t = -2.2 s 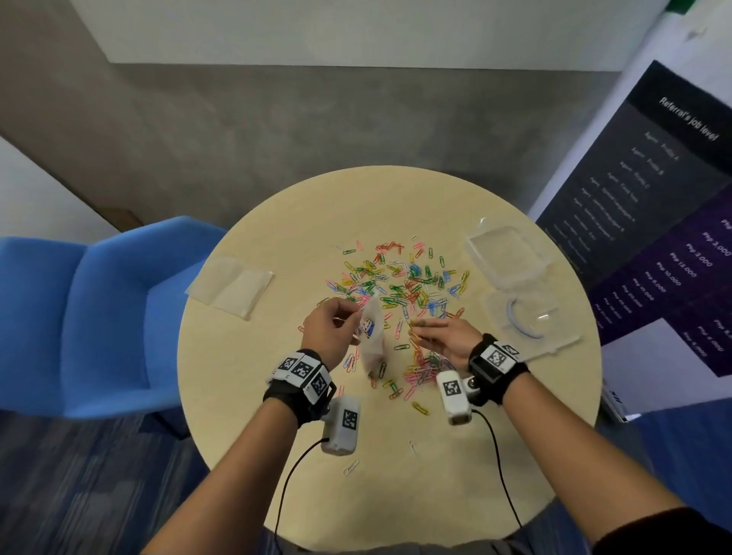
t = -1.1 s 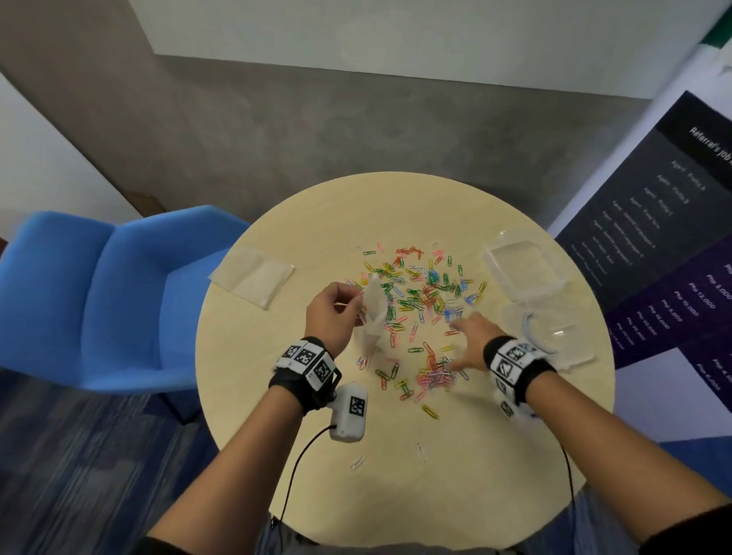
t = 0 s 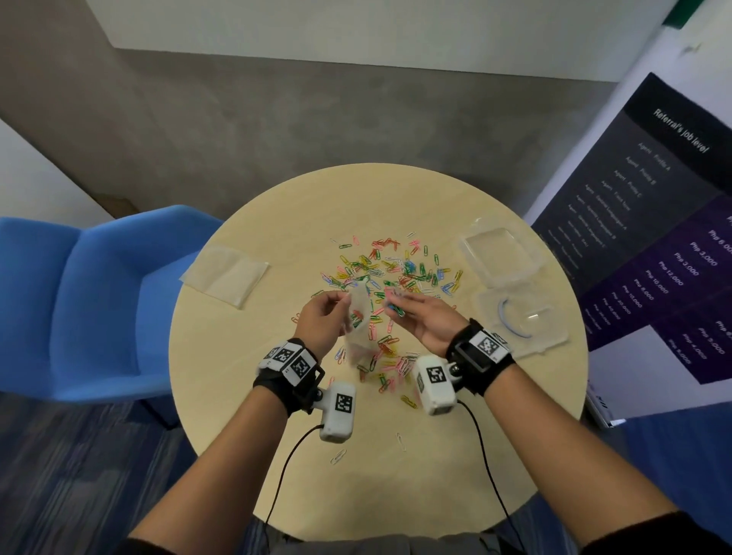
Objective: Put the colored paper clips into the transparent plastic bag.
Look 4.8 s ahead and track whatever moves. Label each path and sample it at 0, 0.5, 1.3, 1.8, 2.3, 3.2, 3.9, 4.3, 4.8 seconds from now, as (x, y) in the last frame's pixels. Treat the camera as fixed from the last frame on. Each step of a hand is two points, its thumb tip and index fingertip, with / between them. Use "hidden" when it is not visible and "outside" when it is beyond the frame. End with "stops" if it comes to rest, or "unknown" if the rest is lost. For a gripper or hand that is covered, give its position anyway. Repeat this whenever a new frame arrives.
transparent plastic bag with clips: (359, 326) (358, 336) (242, 321) (265, 325) (298, 333) (298, 343) (271, 341) (284, 339) (301, 337)
bunch of colored paper clips: hidden hidden hidden (334, 324) (356, 318) (298, 325) hidden hidden hidden
left hand: (347, 296)/(352, 305) (354, 294)/(357, 302) (223, 294)/(230, 295) (248, 299)/(253, 302) (291, 307)/(298, 306) (282, 308)/(290, 304) (259, 313)/(268, 309) (276, 314)/(284, 309) (292, 315)/(302, 311)
right hand: (395, 298)/(388, 297) (364, 313)/(352, 305) (303, 343)/(295, 316) (354, 319)/(348, 320) (356, 310)/(353, 308) (310, 314)/(301, 320) (325, 365)/(313, 339) (371, 372)/(355, 355) (380, 351)/(372, 347)

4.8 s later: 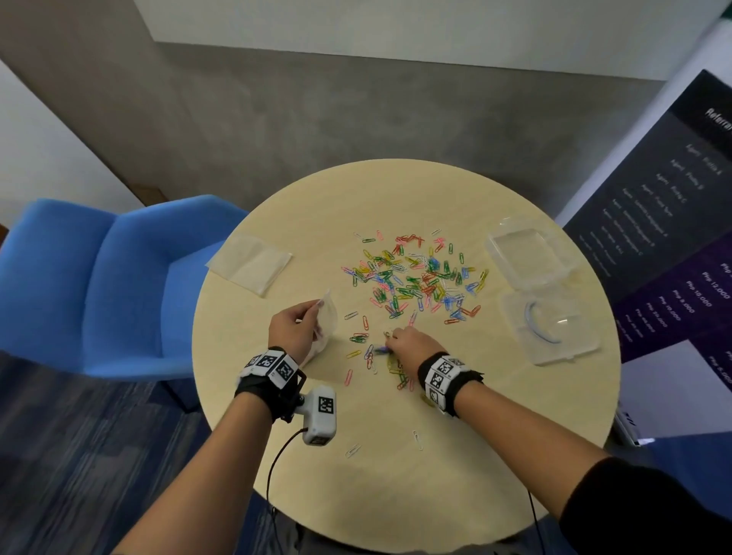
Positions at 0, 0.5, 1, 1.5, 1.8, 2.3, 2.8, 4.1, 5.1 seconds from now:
transparent plastic bag with clips: (323, 327) (337, 327) (338, 337) (313, 331) (310, 334) (319, 333) (334, 334) (325, 333) (342, 334)
bunch of colored paper clips: (385, 347) (378, 307) hidden hidden hidden hidden hidden hidden hidden
left hand: (314, 304)/(325, 301) (330, 305)/(341, 303) (333, 307)/(340, 305) (289, 306)/(298, 300) (289, 309)/(297, 304) (305, 307)/(313, 304) (327, 309)/(337, 309) (303, 308)/(309, 305) (329, 311)/(335, 308)
right hand: (401, 347)/(392, 343) (382, 308)/(378, 302) (342, 321)/(342, 317) (349, 425)/(329, 392) (357, 351)/(346, 324) (395, 382)/(378, 349) (416, 342)/(414, 337) (370, 469)/(343, 433) (416, 397)/(412, 349)

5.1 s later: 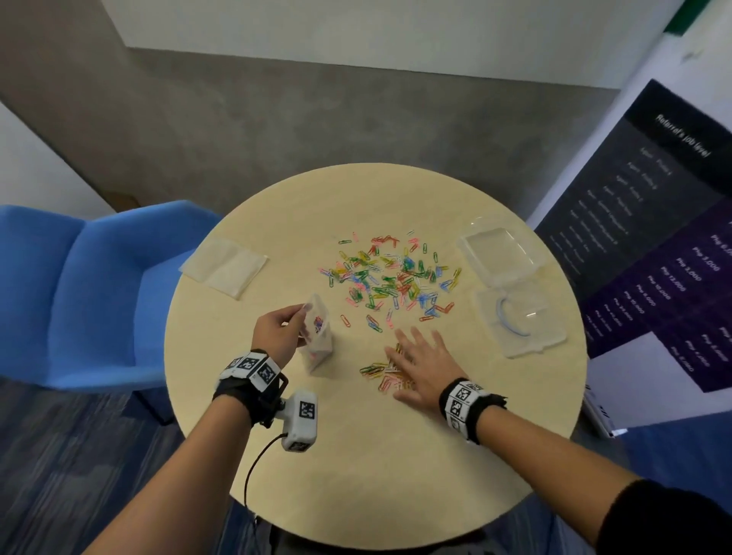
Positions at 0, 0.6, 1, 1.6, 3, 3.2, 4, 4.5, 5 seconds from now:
transparent plastic bag with clips: (317, 333) (324, 334) (348, 332) (329, 334) (340, 332) (344, 331) (332, 327) (327, 331) (324, 333)
left hand: (303, 310)/(309, 307) (317, 310)/(324, 310) (345, 318)/(349, 318) (315, 314)/(322, 310) (336, 311)/(342, 313) (341, 309)/(346, 313) (321, 303)/(328, 301) (317, 304)/(325, 303) (314, 310)/(320, 308)
right hand: (392, 393)/(387, 346) (405, 367)/(395, 361) (362, 324)/(360, 317) (357, 322)/(347, 317) (408, 359)/(405, 357) (393, 327)/(394, 320) (363, 313)/(360, 305) (393, 371)/(399, 366) (377, 378)/(389, 330)

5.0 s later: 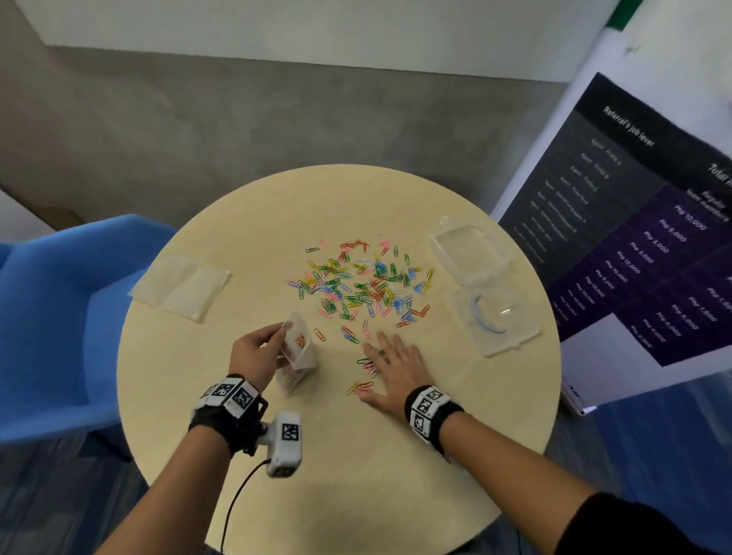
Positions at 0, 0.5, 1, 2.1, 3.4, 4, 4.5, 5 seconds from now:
transparent plastic bag with clips: (297, 351) (311, 348) (321, 342) (256, 349) (313, 341) (305, 341) (310, 338) (331, 331)
bunch of colored paper clips: hidden hidden hidden hidden hidden hidden (382, 321) (359, 312)
left hand: (285, 328)/(291, 325) (303, 325)/(309, 325) (319, 323)/(325, 325) (247, 325)/(252, 321) (308, 317)/(314, 315) (295, 321)/(301, 318) (303, 320)/(307, 320) (323, 318)/(328, 321)
right hand: (358, 392)/(366, 340) (394, 372)/(385, 370) (326, 334)/(327, 332) (344, 333)/(337, 310) (321, 333)/(307, 324) (389, 309)/(395, 284) (396, 321)/(386, 316) (363, 320)/(359, 310)

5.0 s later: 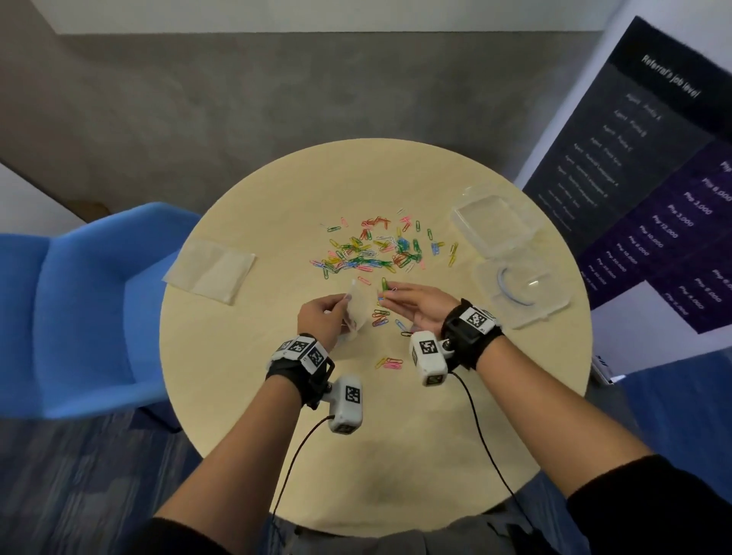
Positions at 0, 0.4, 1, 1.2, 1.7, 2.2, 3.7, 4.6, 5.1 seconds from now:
transparent plastic bag with clips: (358, 309) (350, 318) (330, 324) (331, 323) (348, 322) (360, 313) (306, 322) (332, 331) (344, 329)
bunch of colored paper clips: (385, 289) (351, 309) hidden hidden hidden hidden hidden hidden hidden
bunch of colored paper clips: hidden hidden hidden hidden (406, 325) (374, 309) hidden hidden hidden
left hand: (350, 297)/(355, 300) (341, 302)/(348, 300) (316, 307)/(323, 305) (319, 307)/(325, 304) (343, 302)/(348, 305) (350, 305)/(355, 306) (289, 296)/(297, 292) (324, 300)/(327, 299) (341, 298)/(345, 298)
right hand: (390, 297)/(385, 287) (362, 313)/(347, 300) (388, 323)/(373, 300) (403, 318)/(394, 293) (425, 335)/(413, 329) (375, 306)/(374, 303) (356, 421)/(334, 389) (422, 350)/(405, 331) (417, 313)/(416, 308)

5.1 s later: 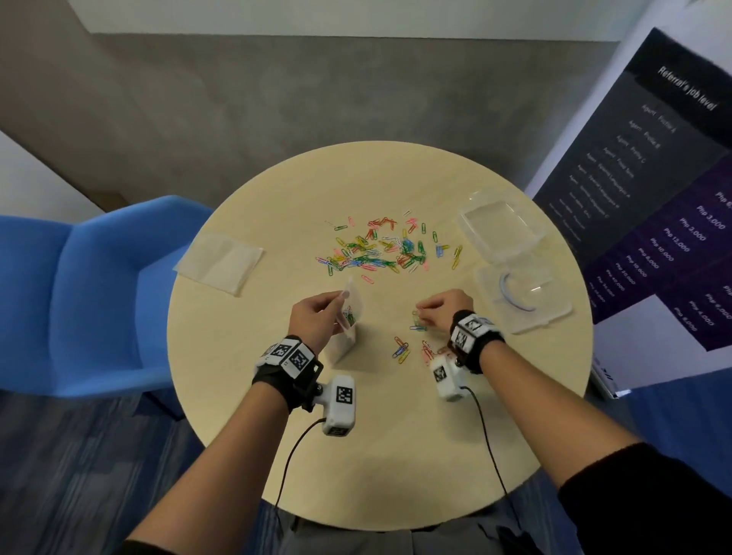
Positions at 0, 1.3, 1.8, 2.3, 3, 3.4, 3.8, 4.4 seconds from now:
transparent plastic bag with clips: (344, 324) (346, 314) (348, 315) (357, 312) (357, 308) (357, 309) (357, 316) (365, 318)
bunch of colored paper clips: hidden hidden hidden hidden hidden (429, 365) (409, 343) (373, 304)
left hand: (343, 293)/(347, 294) (342, 288)/(347, 286) (344, 291)/(349, 289) (358, 276)/(361, 278) (358, 276)/(361, 275) (352, 284)/(357, 281) (351, 294)/(356, 291) (363, 294)/(369, 295)
right hand: (418, 313)/(417, 308) (426, 387)/(412, 363) (414, 327)/(420, 327) (374, 287)/(375, 280) (409, 295)/(394, 292) (462, 394)/(433, 372) (457, 374)/(444, 364) (378, 298)/(372, 295)

